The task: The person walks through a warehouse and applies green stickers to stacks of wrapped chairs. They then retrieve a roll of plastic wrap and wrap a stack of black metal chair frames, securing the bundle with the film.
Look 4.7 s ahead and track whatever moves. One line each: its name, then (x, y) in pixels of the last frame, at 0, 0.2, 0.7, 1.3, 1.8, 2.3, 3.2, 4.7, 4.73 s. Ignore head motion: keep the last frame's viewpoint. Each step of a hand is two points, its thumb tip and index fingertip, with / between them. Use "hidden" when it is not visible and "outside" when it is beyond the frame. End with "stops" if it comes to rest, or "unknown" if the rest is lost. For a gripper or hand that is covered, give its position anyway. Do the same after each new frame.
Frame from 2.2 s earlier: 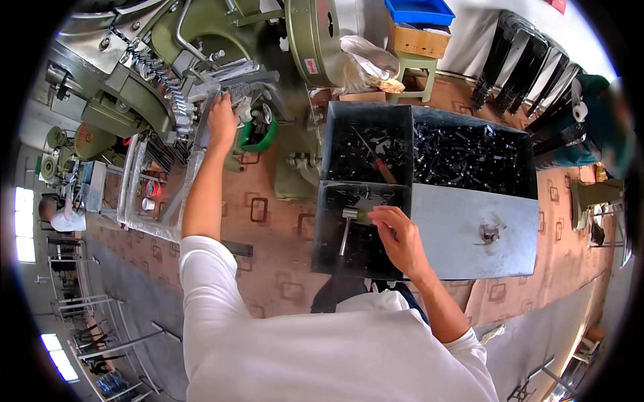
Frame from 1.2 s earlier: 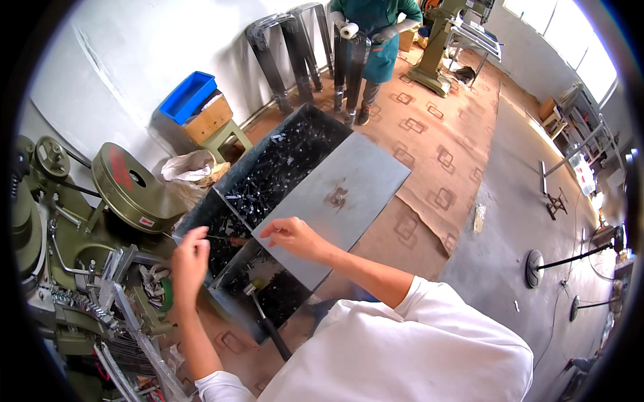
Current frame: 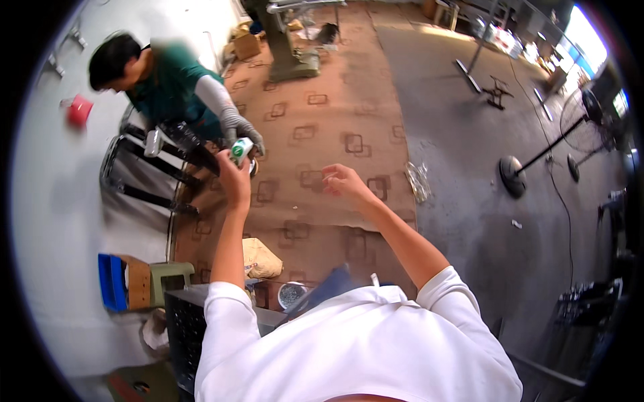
roll of green stickers: (240, 151) (311, 158) (548, 247) (588, 244) (603, 226) (607, 232) (619, 249) hidden hidden
left hand: (245, 157)/(230, 151) (312, 170)/(293, 158) (518, 248)/(522, 237) (576, 240)/(573, 245) (592, 233)/(591, 232) (598, 231)/(596, 236) (611, 252)/(612, 253) (619, 269)/(619, 269) (619, 271)/(618, 271)
right hand: (325, 181)/(320, 173) (346, 174)/(338, 169) (525, 253)/(525, 240) (567, 251)/(572, 252) (592, 239)/(592, 241) (593, 240)/(595, 239) (611, 259)/(609, 257) (617, 273)/(616, 275) (616, 275)/(615, 277)

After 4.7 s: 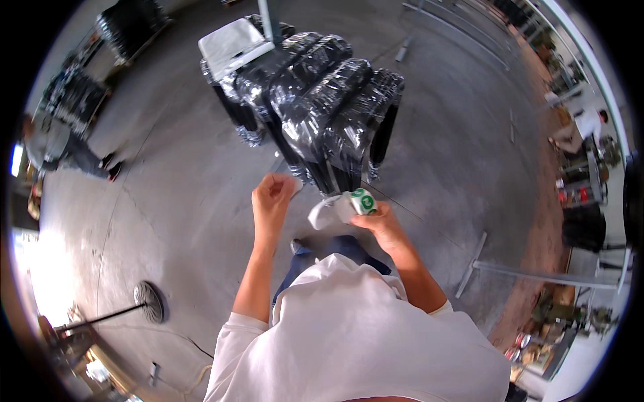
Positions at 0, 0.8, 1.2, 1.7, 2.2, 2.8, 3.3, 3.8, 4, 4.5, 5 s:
roll of green stickers: (361, 203) (427, 154) (391, 119) (354, 112) (371, 117) (344, 95) (330, 92) (320, 106) (323, 106) (327, 104) (311, 91)
round green sticker: (295, 185) (370, 100) stops
round green sticker: hidden hidden hidden hidden hidden hidden (321, 82) (312, 70) (304, 47) (307, 62) (307, 62)
left hand: (294, 181)/(294, 182) (373, 120)/(371, 116) (379, 118)/(385, 105) (340, 90)/(343, 92) (332, 95)/(333, 89) (329, 94)/(339, 84) (318, 94)/(329, 82) (310, 71)/(312, 74) (309, 58)/(308, 57) (314, 99)/(323, 89) (304, 96)/(311, 81)
right hand: (356, 221)/(351, 208) (419, 162)/(418, 153) (380, 129)/(382, 117) (340, 120)/(346, 107) (353, 123)/(359, 118) (330, 103)/(337, 93) (320, 100)/(321, 92) (312, 109)/(313, 102) (314, 110)/(317, 98) (318, 109)/(322, 98) (304, 92)/(305, 89)

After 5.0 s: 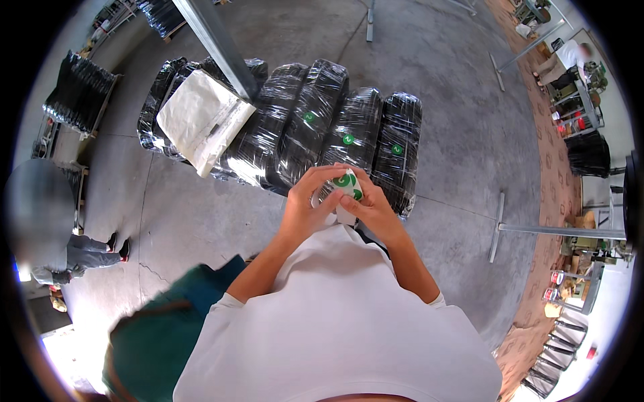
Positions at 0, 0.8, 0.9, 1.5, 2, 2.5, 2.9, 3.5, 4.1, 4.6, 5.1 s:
roll of green stickers: (346, 188) (323, 194) (323, 199) (327, 188) (324, 209) (231, 215) (193, 190) (213, 150) (223, 118) (195, 106) (187, 107)
white paper pad: (204, 121) (204, 121) (204, 121) (204, 121) (204, 121) (204, 121) (204, 121) (204, 121) (202, 132) (188, 124) (188, 124)
round green sticker: (341, 181) (257, 99) (263, 95) (274, 111) stops
round green sticker: hidden hidden hidden hidden (316, 206) (209, 209) (172, 134) (246, 75) (239, 77) stops
left hand: (339, 196)/(342, 174) (271, 109)/(270, 108) (271, 104)/(271, 104) (323, 199)/(323, 174) (319, 215)/(316, 197) (216, 213)/(219, 211) (180, 132)/(180, 134) (252, 88)/(252, 85) (217, 105)/(218, 95) (189, 112)/(199, 95) (184, 108)/(190, 100)
right hand: (342, 197)/(334, 180) (319, 202)/(314, 194) (319, 208)/(314, 199) (325, 200)/(316, 185) (324, 219)/(315, 209) (228, 226)/(228, 219) (192, 190)/(192, 194) (206, 147)/(210, 153) (220, 116)/(222, 120) (188, 111)/(203, 103) (178, 109)/(188, 111)

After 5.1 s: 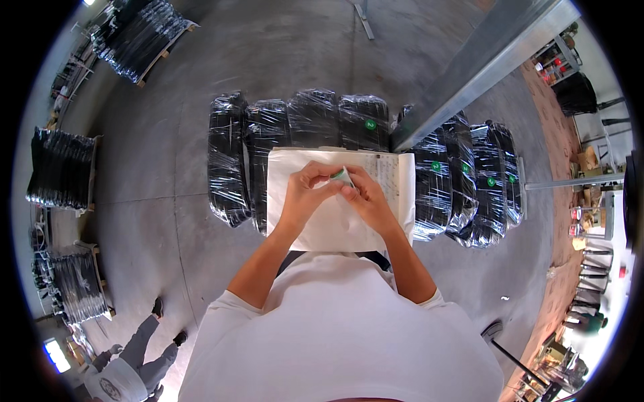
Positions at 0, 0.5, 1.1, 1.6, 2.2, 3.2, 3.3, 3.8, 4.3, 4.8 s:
roll of green stickers: (342, 181) (339, 189) (340, 173) (320, 186) (341, 188) (293, 196) (290, 197) (298, 203) (311, 186) (353, 177)
round green sticker: (337, 175) (299, 107) (313, 132) stops
round green sticker: hidden hidden hidden (310, 181) (256, 134) (262, 139) stops
round green sticker: hidden hidden hidden hidden hidden (287, 192) (283, 192) (205, 152) (218, 151) (218, 151)
left hand: (338, 182)/(340, 169) (311, 120)/(308, 120) (340, 182)/(339, 158) (314, 185)/(314, 177) (266, 143)/(267, 140) (288, 204)/(287, 187) (281, 202)/(283, 190) (211, 147)/(209, 146) (261, 199)/(262, 197) (285, 209)/(277, 190)
right hand: (342, 189)/(336, 183) (342, 200)/(333, 195) (344, 185)/(334, 172) (320, 194)/(313, 184) (345, 196)/(331, 183) (296, 207)/(289, 198) (291, 207)/(285, 200) (297, 210)/(294, 204) (315, 188)/(304, 189) (354, 180)/(346, 177)

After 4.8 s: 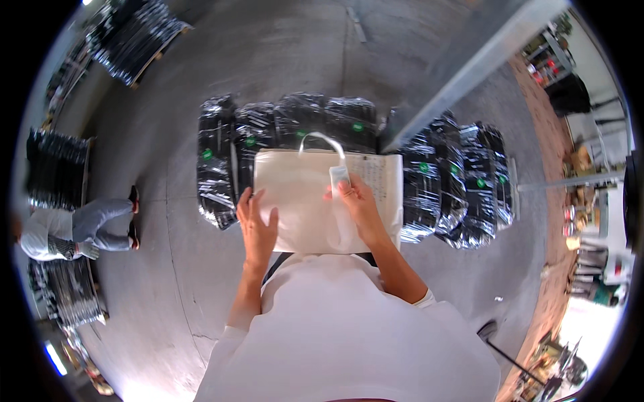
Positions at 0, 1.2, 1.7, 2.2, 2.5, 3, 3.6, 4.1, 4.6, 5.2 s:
roll of green stickers: (340, 179) (367, 192) (346, 131) (357, 142) (343, 153) (318, 147) (345, 123) (300, 176) (267, 212) (263, 214)
white paper pad: (326, 202) (319, 208) (314, 186) (319, 183) (321, 178) (316, 176) (314, 174) (305, 178) (314, 170) (314, 170)
left hand: (273, 212)/(265, 192) (257, 220)/(251, 209) (274, 213)/(266, 203) (278, 216)/(267, 206) (279, 216)/(278, 207) (299, 226)/(296, 217) (316, 258)/(322, 262) outside outside unknown
right hand: (341, 182)/(333, 180) (369, 198)/(364, 187) (340, 137)/(348, 135) (350, 146)/(355, 137) (337, 159)/(342, 153) (313, 158)/(316, 148) (338, 128)/(343, 115) (296, 188)/(303, 173) (273, 226)/(276, 207) (260, 230)/(264, 206)

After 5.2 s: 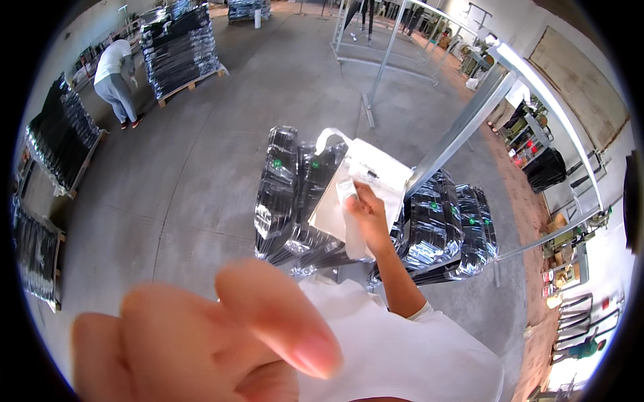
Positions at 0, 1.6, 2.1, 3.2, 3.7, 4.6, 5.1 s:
roll of green stickers: (347, 193) (321, 199) (308, 208) (389, 218) (440, 206) (435, 196) (439, 191)
right hand: (349, 200)/(342, 193) (379, 180)/(369, 160) (567, 285)/(591, 268) (389, 226)/(393, 204) (444, 210)/(444, 198) (427, 212)/(431, 189) (426, 198)/(428, 186)

